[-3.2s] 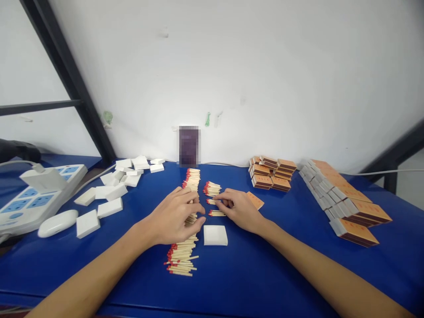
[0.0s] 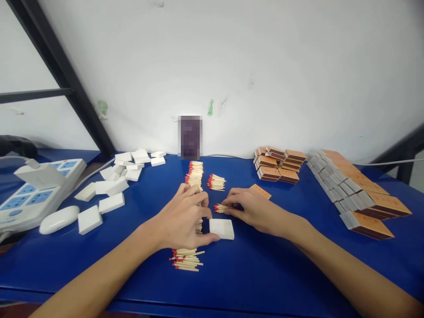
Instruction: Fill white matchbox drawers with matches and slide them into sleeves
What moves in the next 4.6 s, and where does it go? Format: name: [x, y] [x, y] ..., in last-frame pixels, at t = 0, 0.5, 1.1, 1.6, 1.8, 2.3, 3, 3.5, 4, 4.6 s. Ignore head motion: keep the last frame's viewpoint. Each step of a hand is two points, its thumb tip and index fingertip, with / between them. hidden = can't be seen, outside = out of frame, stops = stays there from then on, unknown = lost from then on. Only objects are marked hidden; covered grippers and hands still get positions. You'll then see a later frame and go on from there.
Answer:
small bunch of red-tipped matches: [222, 208] [222, 209] [223, 211] [224, 209] [224, 208] [222, 225] [221, 230] [221, 227] [222, 231] [222, 231]
left hand: [218, 242]/[208, 224] [219, 242]/[210, 224] [220, 241]/[210, 223] [220, 240]/[210, 223] [219, 240]/[211, 222] [220, 239]/[211, 222] [219, 240]/[211, 222] [219, 233]/[212, 217] [220, 238]/[210, 222] [220, 239]/[211, 222]
right hand: [222, 209]/[223, 215] [222, 209]/[222, 212] [226, 208]/[228, 215] [224, 208]/[222, 213] [225, 205]/[224, 211] [221, 230]/[220, 235] [224, 219]/[221, 222] [222, 230]/[225, 238] [230, 213]/[223, 214] [234, 213]/[236, 216]

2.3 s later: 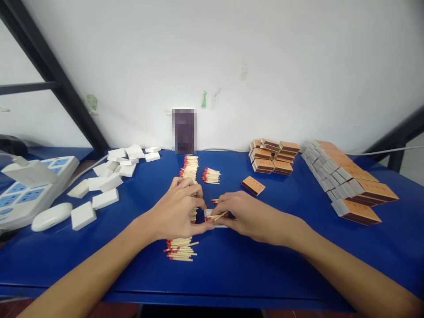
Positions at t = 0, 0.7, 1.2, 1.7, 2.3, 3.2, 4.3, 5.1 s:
left hand: [214, 230]/[205, 214] [213, 231]/[206, 214] [213, 224]/[206, 209] [214, 228]/[205, 214] [214, 230]/[206, 214] [212, 220]/[208, 204] [215, 228]/[208, 213] [216, 230]/[208, 214]
right hand: [215, 221]/[214, 227] [218, 210]/[215, 214] [216, 221]/[219, 229] [224, 205]/[218, 206] [228, 205]/[230, 207] [230, 195]/[231, 199] [218, 220]/[226, 216] [217, 218]/[228, 220]

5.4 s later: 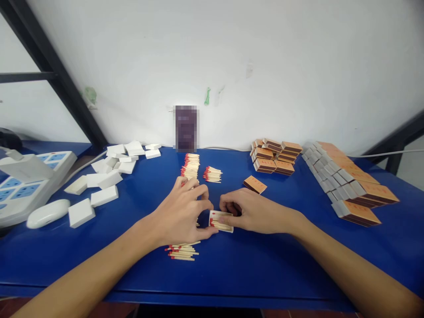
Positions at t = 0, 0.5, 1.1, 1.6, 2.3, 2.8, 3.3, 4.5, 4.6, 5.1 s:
right hand: [220, 218]/[231, 219] [221, 213]/[232, 217] [215, 182]/[215, 184] [217, 187]/[217, 189] [217, 180]/[213, 183] [218, 180]/[213, 183] [222, 184]/[220, 188] [218, 184]/[218, 188] [219, 186]/[219, 191] [217, 176]/[214, 180]

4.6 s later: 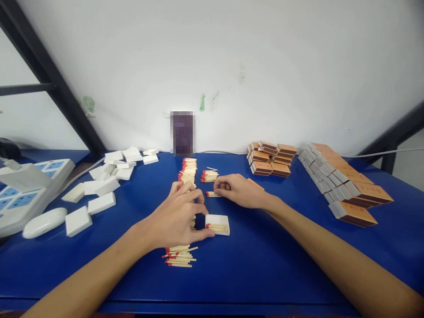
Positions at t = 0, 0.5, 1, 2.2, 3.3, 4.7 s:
small bunch of red-tipped matches: [213, 193] [215, 196] [214, 193] [214, 193] [215, 194] [218, 204]
right hand: [216, 190]/[217, 195] [214, 180]/[212, 183] [215, 186]/[214, 189] [217, 187]/[215, 188] [217, 199]/[213, 190] [225, 208]/[223, 204]

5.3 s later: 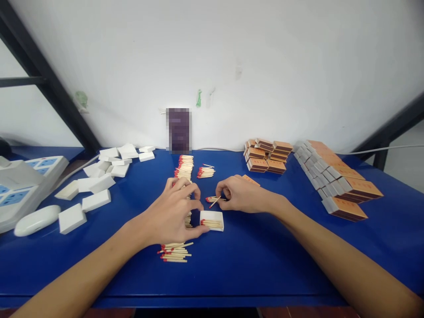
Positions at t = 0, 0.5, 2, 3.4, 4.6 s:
small bunch of red-tipped matches: [214, 200] [214, 200] [212, 214] [212, 217] [211, 213]
right hand: [222, 205]/[222, 203] [222, 202]/[222, 203] [219, 206]/[215, 210] [217, 212]/[219, 212] [221, 211]/[222, 211]

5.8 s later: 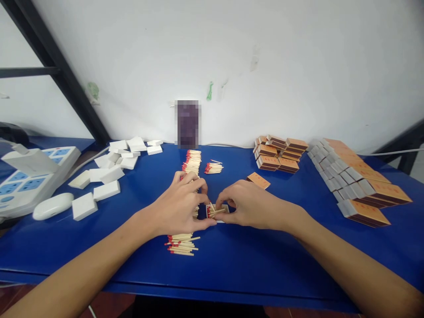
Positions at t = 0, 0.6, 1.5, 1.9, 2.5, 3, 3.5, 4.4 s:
left hand: [216, 224]/[208, 209] [216, 223]/[211, 204] [218, 225]/[211, 212] [216, 224]/[214, 212] [213, 207]/[205, 204] [201, 193]/[184, 204] [204, 195]/[195, 203] [211, 222]/[207, 208]
right hand: [217, 217]/[217, 215] [221, 214]/[222, 216] [226, 214]/[228, 216] [227, 211]/[225, 215] [220, 176]/[217, 174] [217, 175]/[217, 179] [221, 182]/[220, 186] [222, 183]/[222, 184]

